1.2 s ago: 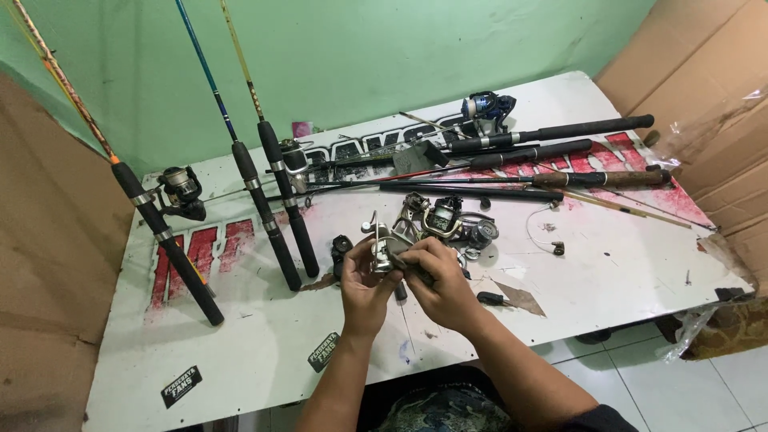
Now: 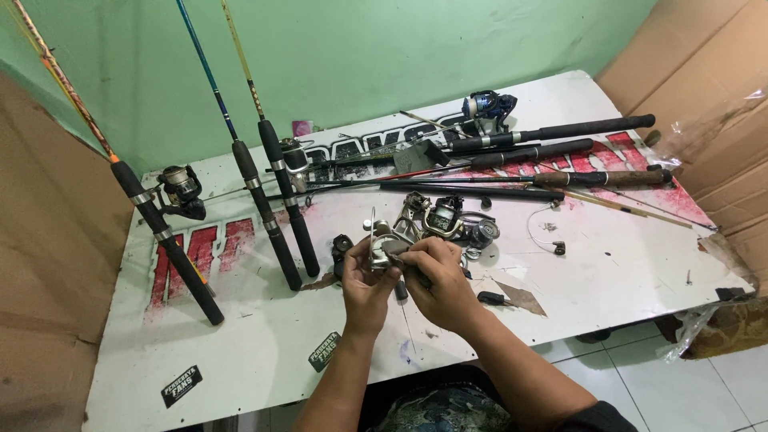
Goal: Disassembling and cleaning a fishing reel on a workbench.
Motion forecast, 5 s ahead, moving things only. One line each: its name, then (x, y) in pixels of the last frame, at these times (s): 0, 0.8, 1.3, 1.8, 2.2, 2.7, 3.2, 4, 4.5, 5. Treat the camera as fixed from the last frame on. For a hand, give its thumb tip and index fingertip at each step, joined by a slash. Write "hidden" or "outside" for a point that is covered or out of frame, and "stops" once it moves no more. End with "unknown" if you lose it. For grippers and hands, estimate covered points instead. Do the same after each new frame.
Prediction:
small grey cleaning cloth: (408, 263) (402, 252) (402, 248) (422, 255) (410, 255) (424, 261) (415, 265) (402, 256) (397, 252) (397, 259)
left hand: (398, 273)/(371, 244) (376, 263)/(376, 238) (366, 256)/(383, 236) (379, 260)/(390, 245) (374, 253)/(379, 240) (378, 253)/(388, 233) (378, 263)/(390, 239) (374, 262)/(395, 244) (375, 258)/(398, 246) (374, 260)/(385, 230)
right hand: (405, 268)/(399, 262) (401, 267)/(393, 262) (404, 265)/(391, 262) (417, 248)/(412, 241) (404, 264)/(396, 259) (405, 269)/(406, 240) (405, 269)/(399, 255) (399, 267)/(395, 262) stops

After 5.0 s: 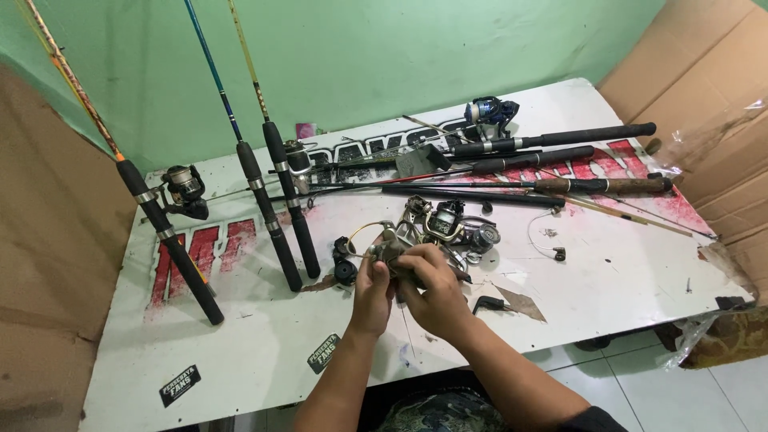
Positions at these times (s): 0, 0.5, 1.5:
left hand: (377, 261)/(388, 232) (379, 268)/(384, 230) (386, 275)/(383, 235)

